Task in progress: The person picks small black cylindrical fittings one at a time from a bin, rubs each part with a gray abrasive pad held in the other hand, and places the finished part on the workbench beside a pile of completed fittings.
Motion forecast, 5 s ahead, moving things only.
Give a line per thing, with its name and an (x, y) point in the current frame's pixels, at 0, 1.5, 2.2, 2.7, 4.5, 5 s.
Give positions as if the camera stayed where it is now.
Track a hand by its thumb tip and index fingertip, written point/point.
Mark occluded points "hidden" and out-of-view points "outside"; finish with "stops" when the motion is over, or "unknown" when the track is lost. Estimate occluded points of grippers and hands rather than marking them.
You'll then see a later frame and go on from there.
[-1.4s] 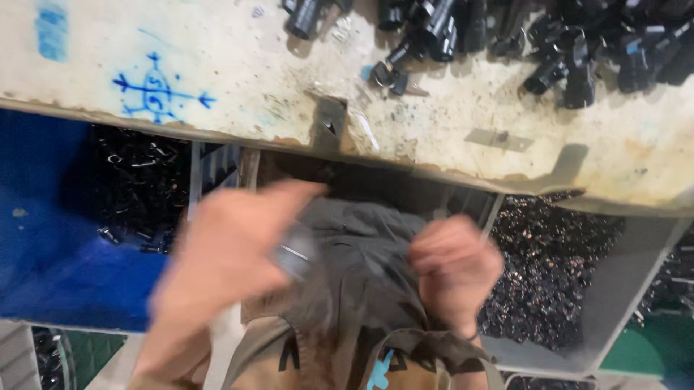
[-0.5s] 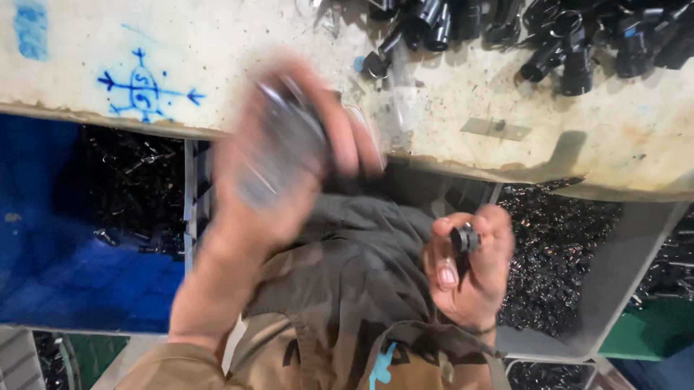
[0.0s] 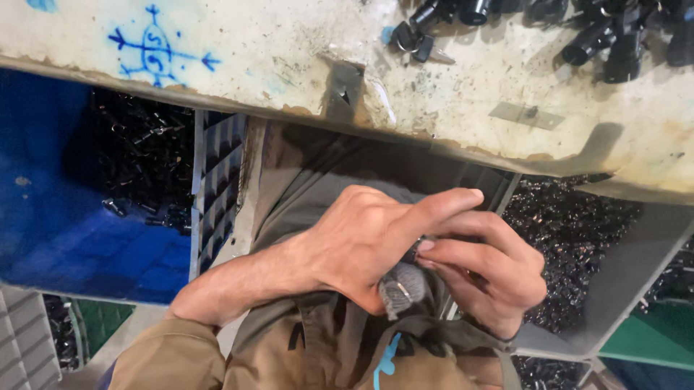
gray abrasive pad: (402, 289) (400, 253) (422, 279) (277, 230) (207, 206) hidden
black cylindrical fitting with keys: (423, 19) (400, 214) (427, 243) hidden hidden hidden
small round black insert: hidden (485, 231) (435, 236) hidden hidden hidden
small round black insert: hidden hidden hidden hidden (496, 187) (506, 250)
left hand: (412, 292)/(463, 185) (422, 246)/(419, 200) (415, 280)/(468, 167) (281, 222)/(296, 150) (217, 208)/(206, 136) unknown
right hand: (424, 254)/(433, 239) (497, 261)/(521, 237) (432, 239)/(447, 233) (481, 216)/(464, 185) (508, 210)/(509, 170) (534, 248)/(490, 237)

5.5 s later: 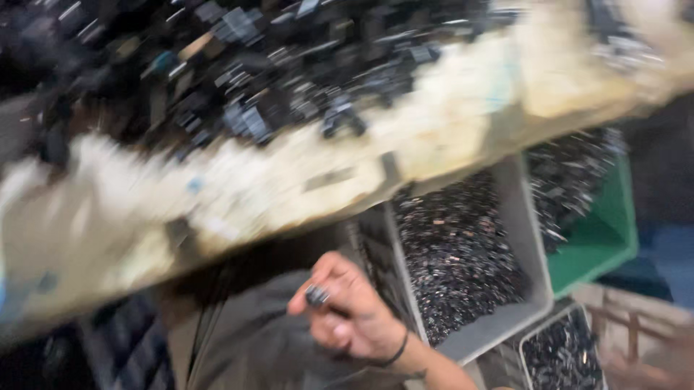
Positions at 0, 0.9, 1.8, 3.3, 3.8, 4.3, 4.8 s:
gray abrasive pad: hidden hidden (85, 147) outside (178, 285) (219, 159) (209, 156)
small round black insert: hidden hidden hidden hidden hidden (442, 237) (458, 232)
left hand: (108, 116)/(98, 101) (284, 322)/(281, 268) (66, 163)/(16, 111) outside/(124, 319) unknown
right hand: (327, 281)/(326, 281) (293, 347)/(282, 341) (330, 258)/(306, 266) (393, 239)/(401, 217) (374, 227)/(379, 208) (452, 213)/(443, 207) (469, 223)/(465, 216)

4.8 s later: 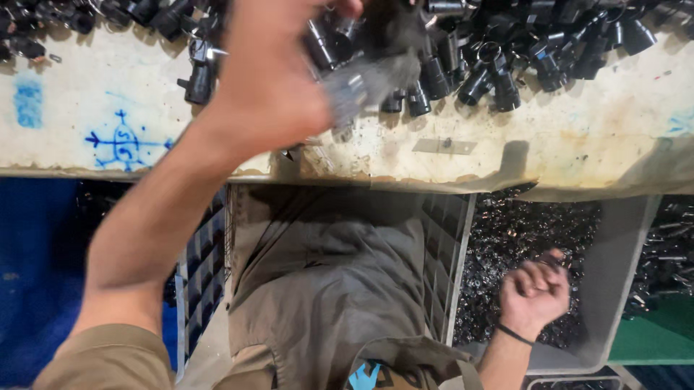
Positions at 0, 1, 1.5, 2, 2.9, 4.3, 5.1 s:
gray abrasive pad: (358, 89) (379, 311) (342, 313) (212, 94) (365, 317) (139, 129) (326, 256)
black cylindrical fitting with keys: hidden hidden hidden hidden hidden (212, 161) (335, 241)
small round black insert: (551, 262) (397, 273) hidden hidden hidden hidden hidden
small round black insert: hidden hidden hidden (409, 228) (381, 271) hidden hidden
small round black insert: hidden hidden hidden hidden hidden (414, 232) (380, 223)
left hand: (381, 82)/(362, 23) (392, 307)/(393, 219) (338, 305)/(372, 228) (208, 107)/(186, 87) (378, 321)/(384, 219) (213, 130)/(205, 102) (321, 232)/(323, 205)
right hand: (569, 258)/(569, 249) (403, 282)/(419, 270) (377, 285)/(372, 272) (430, 239)/(408, 215) (394, 286)/(393, 271) (438, 220)/(409, 229) (362, 221)/(359, 213)

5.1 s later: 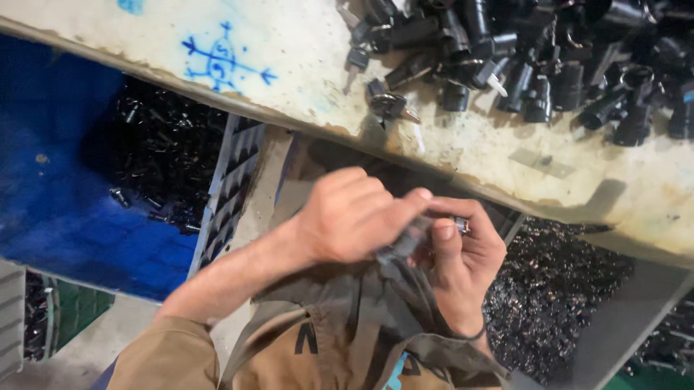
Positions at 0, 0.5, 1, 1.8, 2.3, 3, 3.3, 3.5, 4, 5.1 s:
gray abrasive pad: (403, 243) (289, 123) (411, 290) (364, 247) (411, 321) (281, 163) (252, 128) (366, 97) hidden (373, 262)
black cylindrical fitting with keys: hidden hidden hidden (363, 206) (421, 289) hidden hidden hidden hidden hidden
small round black insert: hidden hidden hidden (473, 255) (428, 285) hidden hidden hidden hidden hidden
left hand: (400, 215)/(421, 191) (303, 94)/(285, 65) (418, 284)/(454, 235) (385, 222)/(378, 196) (417, 338)/(474, 244) (175, 196)/(206, 137) (276, 157)/(285, 94) (341, 140)/(350, 77) (384, 145)/(400, 95) (411, 247)/(410, 227)
right hand: (446, 218)/(435, 206) (497, 230)/(469, 204) (455, 269)/(466, 246) (487, 276)/(490, 254) (421, 297)/(439, 285) (529, 290)/(545, 289) (473, 275)/(497, 283) (477, 279)/(484, 281) (553, 338)/(557, 326) (520, 292)/(515, 282)

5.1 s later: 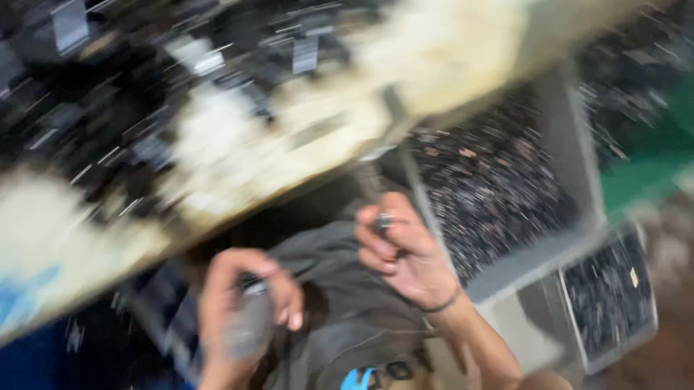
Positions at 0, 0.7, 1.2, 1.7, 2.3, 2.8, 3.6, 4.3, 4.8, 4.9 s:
gray abrasive pad: (248, 328) (313, 306) (330, 334) (104, 351) (207, 327) (291, 308) (318, 329) (91, 311) (10, 260) (152, 351)
black cylindrical fitting with keys: (252, 286) (302, 292) hidden hidden hidden hidden hidden hidden hidden hidden
black cylindrical fitting with keys: (137, 176) (137, 176) (137, 176) (137, 176) (220, 236) (283, 281) hidden hidden hidden hidden
small round black insert: (383, 222) (339, 249) hidden hidden hidden hidden hidden hidden hidden hidden
small round black insert: hidden hidden hidden (312, 238) (323, 238) (326, 257) hidden hidden hidden hidden
small round black insert: hidden hidden hidden hidden hidden hidden hidden (323, 238) (343, 220) (344, 229)
left hand: (270, 286)/(265, 267) (322, 286)/(299, 271) (334, 336)/(314, 232) (108, 348)/(44, 325) unknown
right hand: (398, 226)/(395, 218) (351, 246)/(351, 232) (331, 304)/(318, 289) (321, 227)/(307, 228) (340, 224)/(316, 230) (340, 263)/(348, 235) (321, 284)/(311, 274) (335, 211)/(306, 223) (367, 219)/(350, 220) (366, 220)/(352, 219)

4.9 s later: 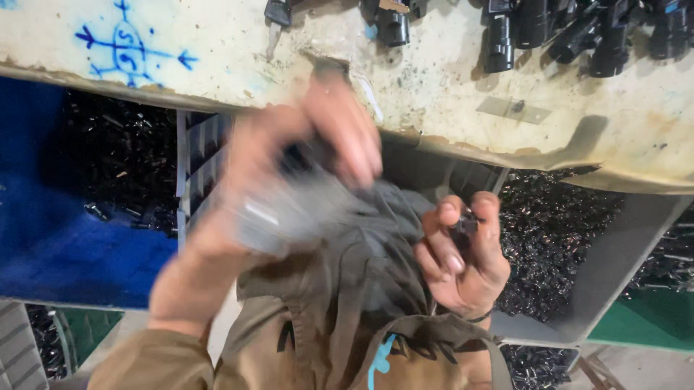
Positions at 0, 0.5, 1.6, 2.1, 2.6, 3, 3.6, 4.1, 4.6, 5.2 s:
gray abrasive pad: (280, 217) (401, 296) hidden hidden (396, 291) (399, 290) (193, 213) (350, 13) (406, 288) (204, 220)
black cylindrical fitting with keys: (304, 160) (403, 264) hidden hidden hidden hidden hidden hidden hidden hidden
black cylindrical fitting with keys: hidden hidden outside outside outside outside outside outside (408, 247) hidden
small round black insert: hidden hidden (500, 212) (479, 218) (442, 234) (410, 247) hidden hidden hidden hidden
small round black insert: hidden hidden hidden hidden hidden hidden (475, 179) (490, 215) (424, 246) hidden
left hand: (344, 185)/(339, 163) (407, 295)/(446, 191) unknown
right hand: (495, 228)/(485, 218) (422, 262)/(435, 253) (518, 219)/(504, 193) (509, 237)/(504, 211) (420, 248)/(430, 241) (406, 242)/(425, 241) (483, 192)/(499, 148) (510, 218)/(493, 182) (450, 247)/(452, 232) (541, 210)/(556, 198)

